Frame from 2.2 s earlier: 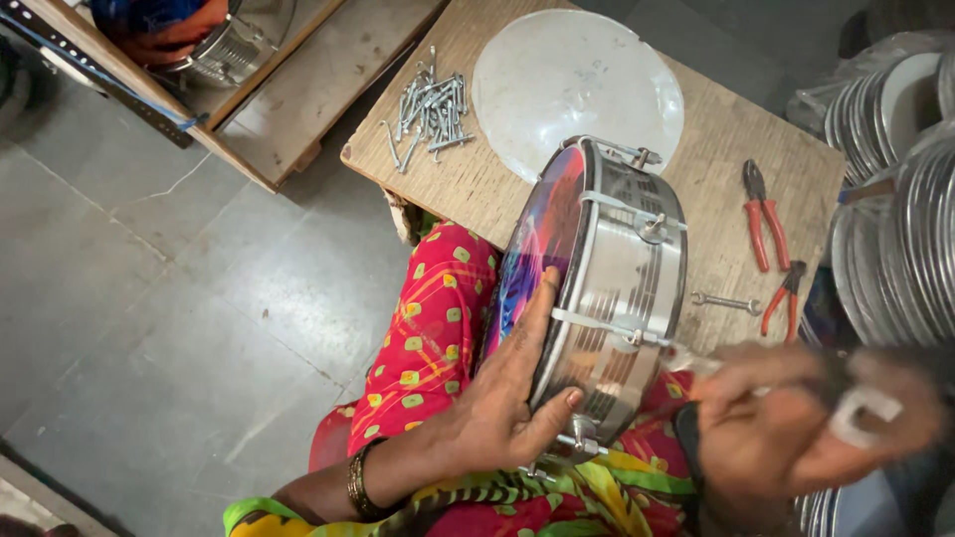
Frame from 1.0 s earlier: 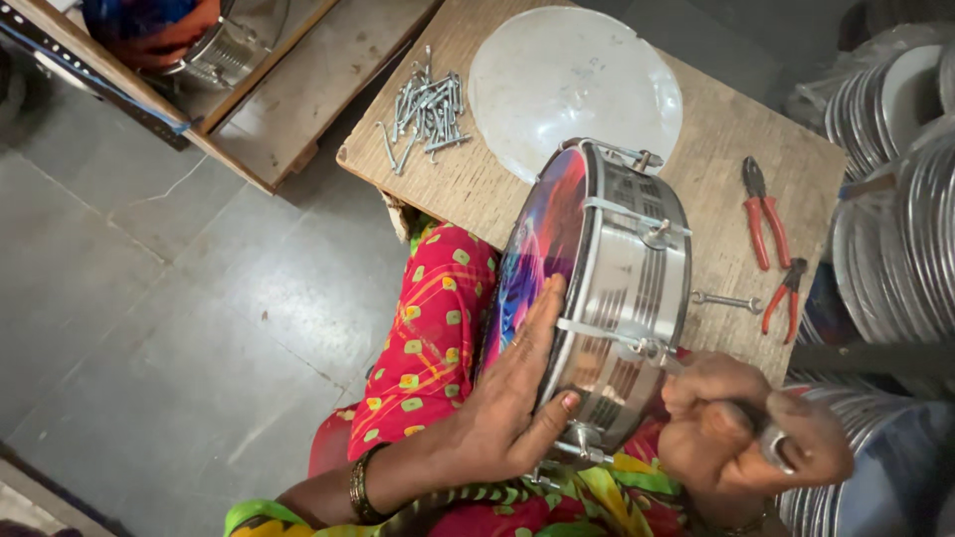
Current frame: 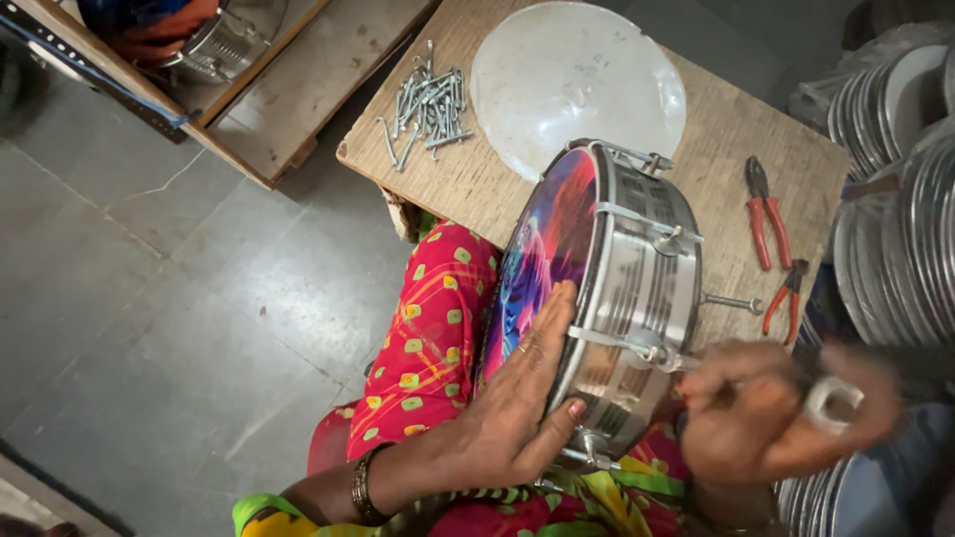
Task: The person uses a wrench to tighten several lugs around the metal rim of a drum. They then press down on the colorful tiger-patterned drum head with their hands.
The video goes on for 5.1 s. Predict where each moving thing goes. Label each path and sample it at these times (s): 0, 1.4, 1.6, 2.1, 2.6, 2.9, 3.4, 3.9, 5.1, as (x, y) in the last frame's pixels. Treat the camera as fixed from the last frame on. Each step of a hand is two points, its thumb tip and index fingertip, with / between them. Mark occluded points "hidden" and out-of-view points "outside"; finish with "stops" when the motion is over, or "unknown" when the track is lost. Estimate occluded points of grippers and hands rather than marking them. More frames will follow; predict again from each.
metal drum with colorful tiger head: (597, 298) (588, 336) (591, 338) (581, 331) (580, 329) (578, 323) (580, 327) (604, 349) (618, 340)
large steel open-end wrench: (749, 380) (809, 341) (818, 350) (736, 270) (695, 209) (749, 263) (700, 214) (766, 282) (836, 337)
left hand: (577, 402)/(559, 298) (590, 313)/(579, 210) (591, 324)/(588, 223) (599, 339)/(594, 232) (597, 348)/(608, 243) (590, 348)/(601, 244) (589, 353)/(606, 248) (572, 408)/(628, 327) (611, 394)/(617, 305)
right hand: (778, 381)/(824, 352) (864, 311)/(874, 281) (870, 322)/(885, 287) (759, 254)/(796, 237) (708, 138)/(700, 122) (802, 230)/(844, 217) (723, 156)/(720, 133) (785, 231)/(808, 182) (903, 305)/(941, 271)

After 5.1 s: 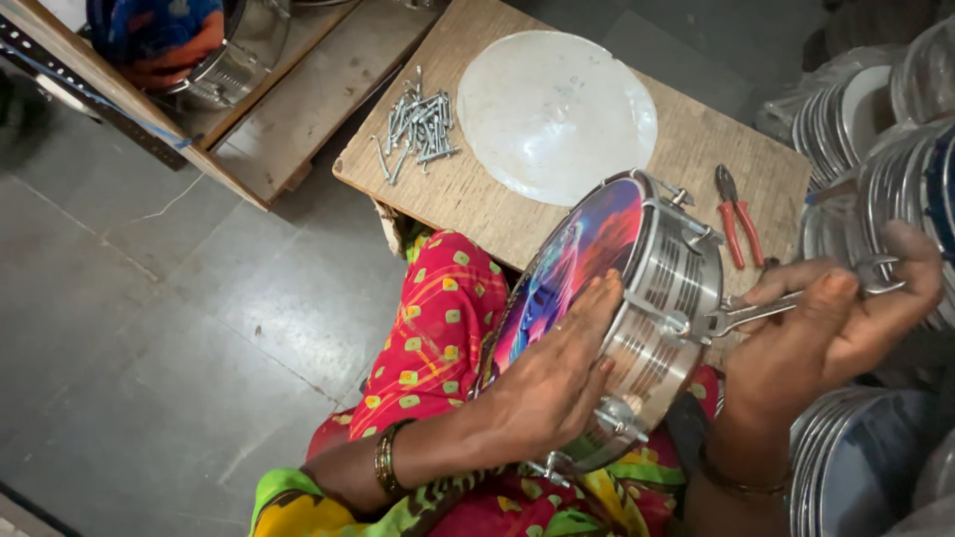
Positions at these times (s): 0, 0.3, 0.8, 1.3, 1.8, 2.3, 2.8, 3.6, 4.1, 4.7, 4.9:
metal drum with colorful tiger head: (609, 313) (608, 314) (595, 314) (608, 275) (607, 272) (614, 252) (615, 247) (614, 251) stops
large steel open-end wrench: (798, 300) (825, 313) (730, 264) (730, 267) (808, 358) (738, 393) (715, 417) (762, 407) (748, 357) (802, 327) (741, 378)
left hand: (605, 364)/(607, 281) (606, 356)/(613, 275) (574, 373)/(583, 295) (567, 367)/(566, 304) (576, 359)/(578, 288) (584, 359)/(585, 289) (589, 367)/(591, 284) (592, 374)/(598, 297) (588, 363)/(595, 284) (585, 359)/(595, 285) (580, 358)/(587, 284)
right hand: (850, 265)/(879, 237) (868, 269)/(883, 245) (694, 241)/(690, 236) (693, 226)/(690, 218) (842, 342)/(881, 306) (769, 404)/(807, 404) (703, 447)/(689, 433) (751, 402)/(772, 387) (772, 327)/(831, 312) (817, 306)/(880, 271) (755, 373)/(815, 373)

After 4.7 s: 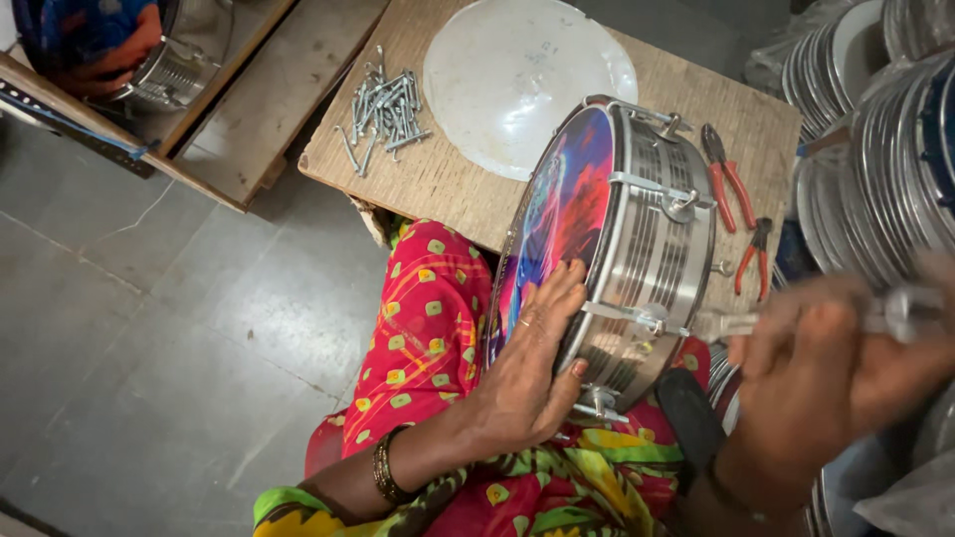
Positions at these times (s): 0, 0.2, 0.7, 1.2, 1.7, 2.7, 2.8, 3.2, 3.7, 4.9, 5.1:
large steel open-end wrench: (806, 318) (742, 377) (734, 282) (765, 372) (753, 301) (751, 309) (724, 281) (790, 365) (749, 326) (759, 285) (785, 336)
right hand: (821, 295)/(890, 251) (758, 370)/(823, 369) (735, 259)/(776, 204) (790, 362)/(874, 349) (760, 276)/(811, 232) (757, 283)/(811, 243) (732, 253)/(763, 191) (809, 361)/(894, 338) (767, 299)/(830, 263) (774, 251)/(815, 212) (822, 318)/(888, 290)

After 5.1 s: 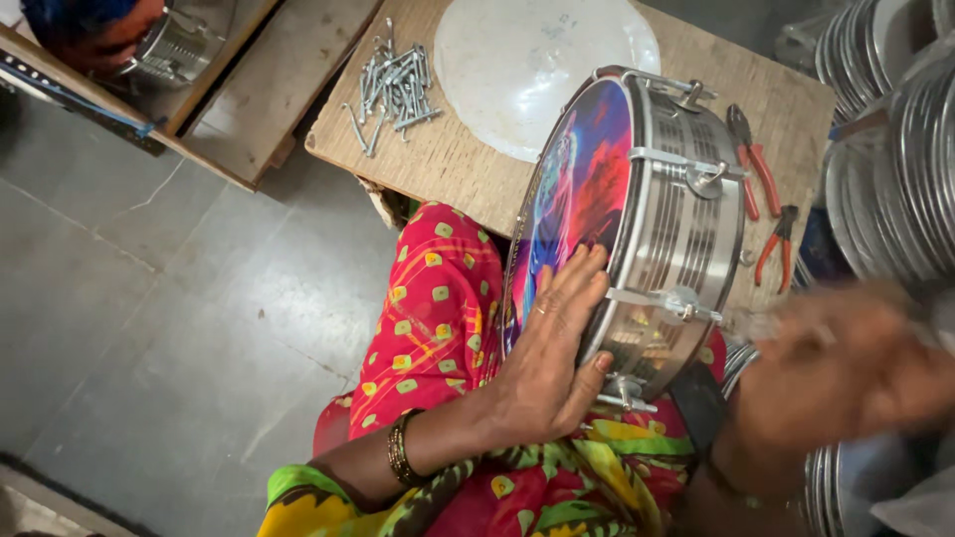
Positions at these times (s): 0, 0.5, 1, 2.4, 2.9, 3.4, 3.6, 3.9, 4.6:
metal drum with colorful tiger head: (624, 236) (630, 237) (622, 233) (615, 266) (586, 272) stops
large steel open-end wrench: (821, 340) (711, 468) (669, 473) (818, 483) (763, 343) (713, 247) (802, 314) (762, 349) (760, 340)
left hand: (603, 351)/(599, 271) (610, 356)/(610, 275) (602, 360)/(601, 281) (614, 281)/(646, 219) (588, 332)/(620, 264) (592, 347)/(625, 280) (585, 346)/(608, 265) (587, 340)/(552, 240) (582, 339)/(549, 238)
right hand: (864, 323)/(943, 294) (717, 480)/(761, 499) (670, 509)/(659, 474) (797, 487)/(778, 470) (788, 319)/(845, 314) (721, 194)/(736, 148) (817, 281)/(887, 252) (786, 317)/(857, 302) (792, 325)/(865, 316)

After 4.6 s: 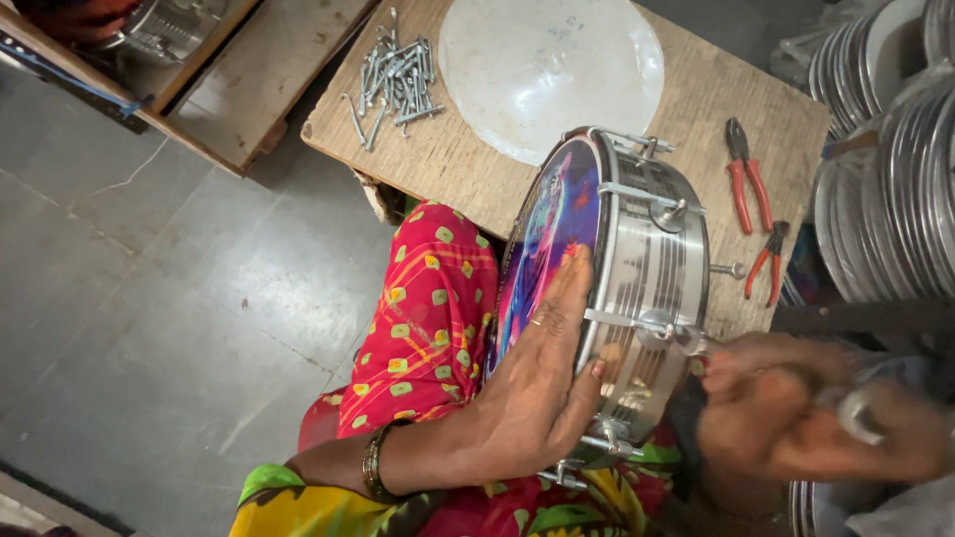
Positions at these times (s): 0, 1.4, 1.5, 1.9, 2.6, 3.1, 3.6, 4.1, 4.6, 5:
large steel open-end wrench: (776, 379) (725, 278) (772, 286) (762, 386) (805, 375) (726, 278) (754, 371) (718, 276) (769, 371) (718, 278)
right hand: (810, 368)/(886, 365) (732, 224)/(739, 171) (795, 245)/(840, 190) (781, 375)/(842, 359) (834, 356)/(894, 330) (739, 233)/(753, 181) (781, 360)/(855, 344) (717, 234)/(719, 181) (793, 356)/(871, 329) (719, 233)/(719, 185)

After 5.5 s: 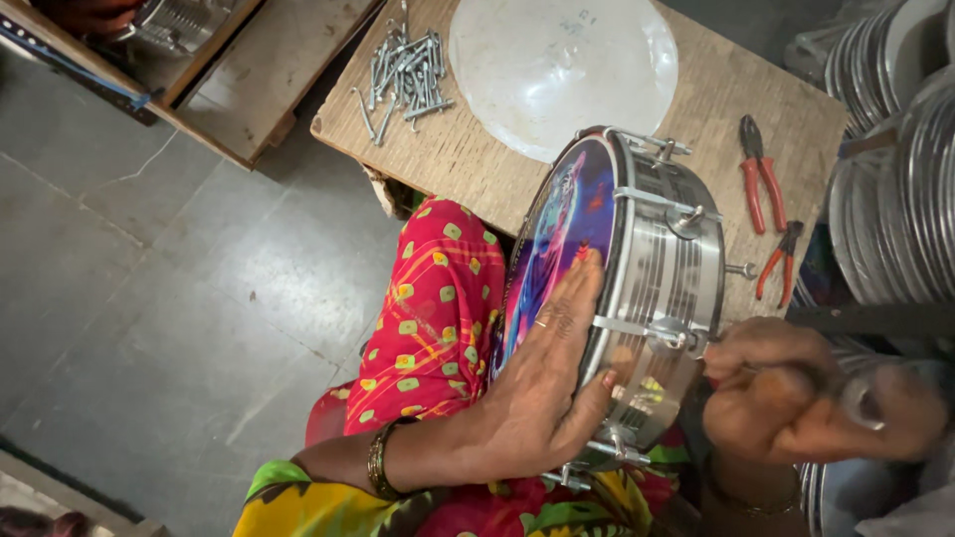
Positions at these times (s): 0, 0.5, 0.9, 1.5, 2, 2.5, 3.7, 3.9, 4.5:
metal drum with colorful tiger head: (612, 298) (616, 305) (612, 298) (612, 304) (607, 305) (610, 289) (595, 330) stops
large steel open-end wrench: (779, 373) (748, 277) (771, 368) (777, 292) (764, 393) (787, 356) (843, 234) (777, 215) (708, 166)
left hand: (605, 376)/(585, 267) (611, 368)/(586, 261) (600, 373)/(580, 264) (609, 371)/(584, 262) (605, 373)/(581, 266) (601, 370)/(582, 261) (626, 271)/(607, 171) (625, 273)/(617, 176) (620, 277)/(613, 186)
right hand: (803, 363)/(865, 345) (769, 226)/(784, 173) (786, 362)/(846, 351) (796, 247)/(838, 191) (767, 387)/(828, 399) (805, 336)/(871, 329) (869, 205)/(937, 171) (786, 189)/(843, 161) (703, 102)/(696, 82)

